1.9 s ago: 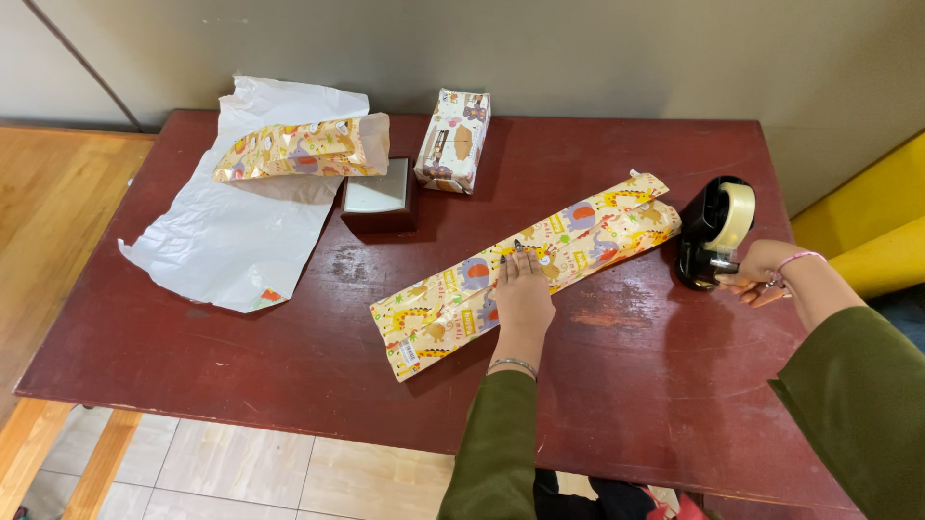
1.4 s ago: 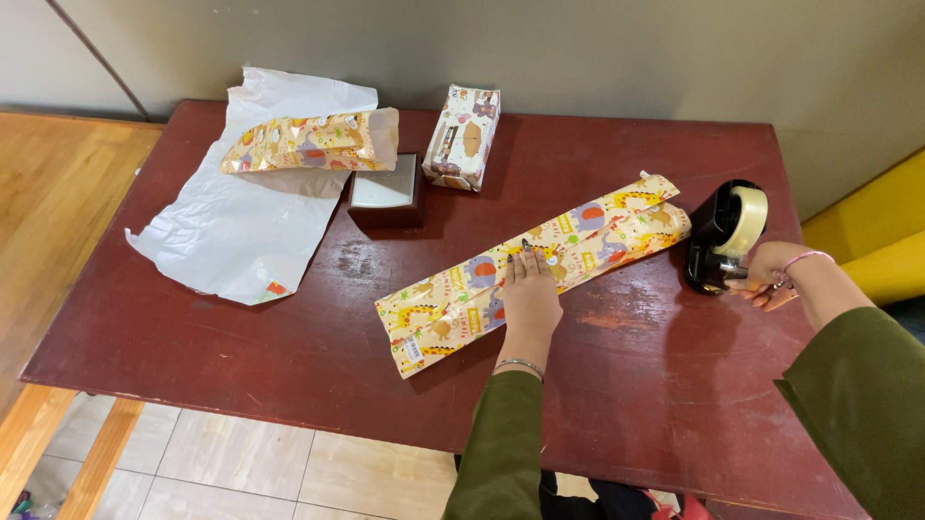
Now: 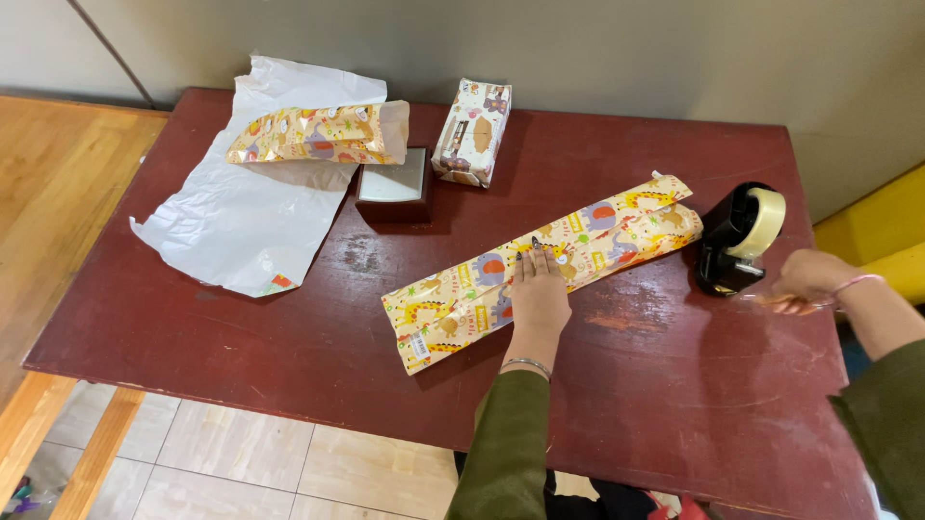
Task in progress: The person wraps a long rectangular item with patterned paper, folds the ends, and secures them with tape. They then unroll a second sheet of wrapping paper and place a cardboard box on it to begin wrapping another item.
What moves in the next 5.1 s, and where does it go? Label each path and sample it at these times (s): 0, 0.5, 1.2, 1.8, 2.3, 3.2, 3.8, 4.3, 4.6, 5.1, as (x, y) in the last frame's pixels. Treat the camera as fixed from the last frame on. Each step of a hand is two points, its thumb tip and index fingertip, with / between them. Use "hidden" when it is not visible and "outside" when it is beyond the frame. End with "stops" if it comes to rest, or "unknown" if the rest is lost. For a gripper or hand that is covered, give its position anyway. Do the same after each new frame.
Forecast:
black tape dispenser: (739, 240) (739, 240) (737, 234) (743, 249) (738, 238) (721, 227) stops
left hand: (553, 286)/(546, 248) (555, 285)/(547, 247) (554, 289)/(546, 251) (534, 259)/(536, 222) (533, 254)/(537, 216) (532, 254)/(537, 217) (532, 254)/(538, 218) (525, 251)/(526, 234) (473, 252)/(474, 237) (392, 243)/(385, 233)
right hand: (756, 300)/(790, 308) (787, 265)/(775, 275) (689, 262)/(684, 262) (743, 296)/(747, 296) (740, 252)/(733, 258) (726, 253)/(707, 302) (556, 260)/(559, 192) (570, 253)/(557, 206) stops

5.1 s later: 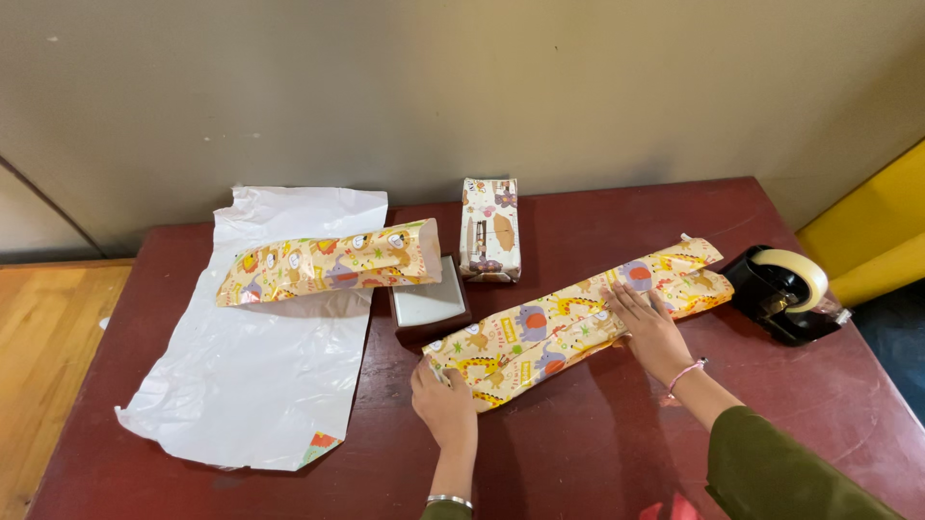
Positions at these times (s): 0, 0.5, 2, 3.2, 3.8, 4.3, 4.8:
left hand: (449, 366)/(436, 356) (493, 333)/(503, 324) (508, 332)/(514, 323) (523, 340)/(509, 321) (532, 352)/(502, 323) (509, 396)/(492, 360) (564, 374)/(547, 351)
right hand: (627, 334)/(606, 289) (627, 334)/(607, 288) (620, 343)/(607, 289) (607, 361)/(608, 290) stops

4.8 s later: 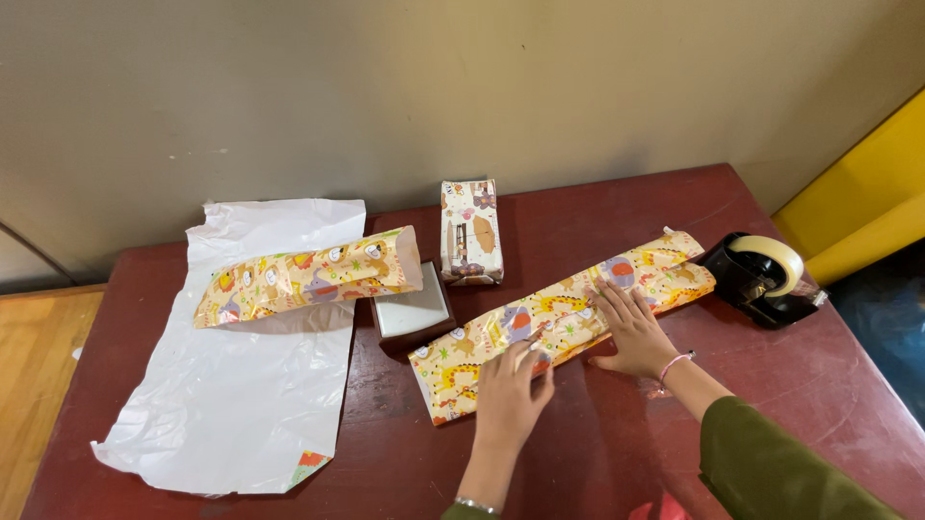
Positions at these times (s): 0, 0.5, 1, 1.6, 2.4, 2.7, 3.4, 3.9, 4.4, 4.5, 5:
long package in yellow animal-print paper: (562, 322) (562, 322) (562, 322) (563, 323) (539, 357) (546, 360) (535, 367) stops
left hand: (550, 375)/(532, 352) (525, 383)/(526, 373) (456, 424)/(467, 411) (445, 430)/(452, 415) (395, 433)/(390, 426) (488, 368)/(475, 352) (555, 367)/(552, 336) (559, 364)/(554, 343) (570, 380)/(560, 348) (595, 399)/(566, 358) (753, 495)/(762, 448)
right hand: (592, 363)/(586, 288) (590, 364)/(586, 289) (591, 365)/(586, 288) (591, 367)/(587, 289) (568, 390)/(564, 336) (573, 391)/(569, 341) (619, 355)/(619, 333) (670, 400)/(685, 366) (780, 484)/(801, 441) (803, 502)/(828, 458) outside

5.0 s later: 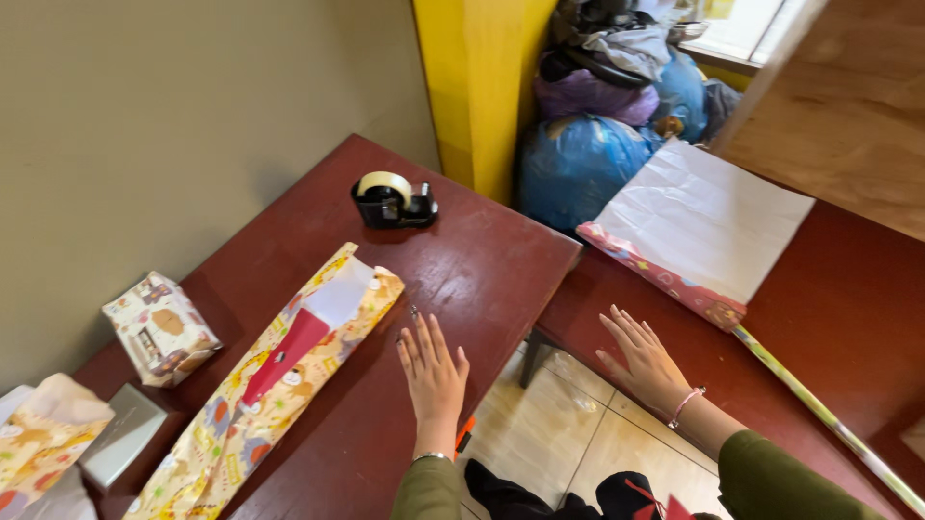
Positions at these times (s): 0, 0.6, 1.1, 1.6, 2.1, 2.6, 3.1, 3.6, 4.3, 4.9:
green patterned wrapping paper roll: (830, 420) (830, 420) (830, 420) (830, 420) (790, 407) (866, 435) (876, 409) (803, 350) (760, 282) (804, 275)
left hand: (456, 349)/(429, 318) (652, 369)/(649, 324) (681, 368)/(699, 337) (670, 339)/(702, 321) (686, 339)/(699, 332) (749, 360)/(757, 345) (736, 332)/(728, 314) (673, 295)/(670, 284) (642, 292)/(627, 281) (678, 267)/(671, 264)
right hand: (600, 356)/(603, 315) (785, 432)/(813, 395) (811, 478)/(839, 444) (807, 457)/(838, 420) (779, 437)/(795, 415) (839, 453)/(861, 451) (875, 430)/(895, 431) (819, 378)/(834, 371) (764, 285)/(773, 283) (836, 295)/(846, 293)

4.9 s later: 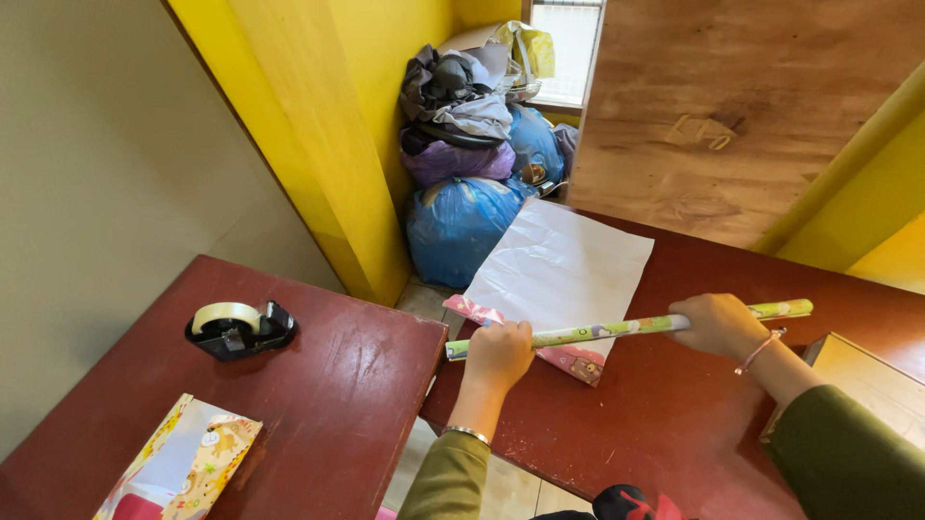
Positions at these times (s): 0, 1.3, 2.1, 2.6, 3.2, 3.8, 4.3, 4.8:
green patterned wrapping paper roll: (630, 328) (561, 354) outside outside outside outside outside outside
left hand: (529, 340)/(520, 339) (496, 414)/(489, 417) outside outside outside outside outside outside
right hand: (672, 331)/(680, 327) (575, 320)/(597, 314) (333, 415)/(345, 409) (215, 487)/(198, 475) (177, 489)/(158, 474) (213, 450)/(205, 441) (255, 399)/(265, 383) (204, 435)/(209, 424)

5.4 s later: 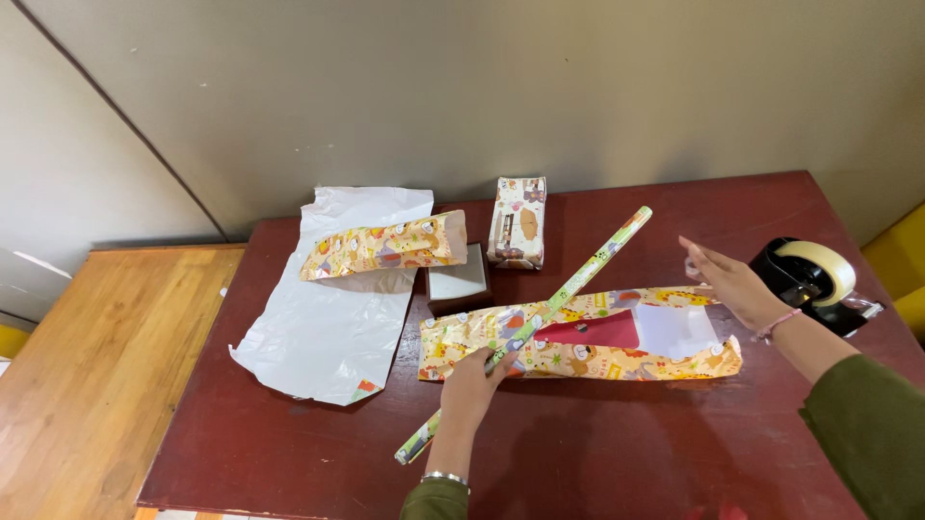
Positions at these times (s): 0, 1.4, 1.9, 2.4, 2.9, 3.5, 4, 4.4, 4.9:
green patterned wrapping paper roll: (528, 331) outside outside outside outside outside outside outside outside
left hand: (517, 354)/(491, 355) (799, 457)/(775, 430) outside outside outside outside outside outside outside
right hand: (695, 252)/(684, 242) (846, 470)/(829, 444) outside outside outside outside outside outside outside

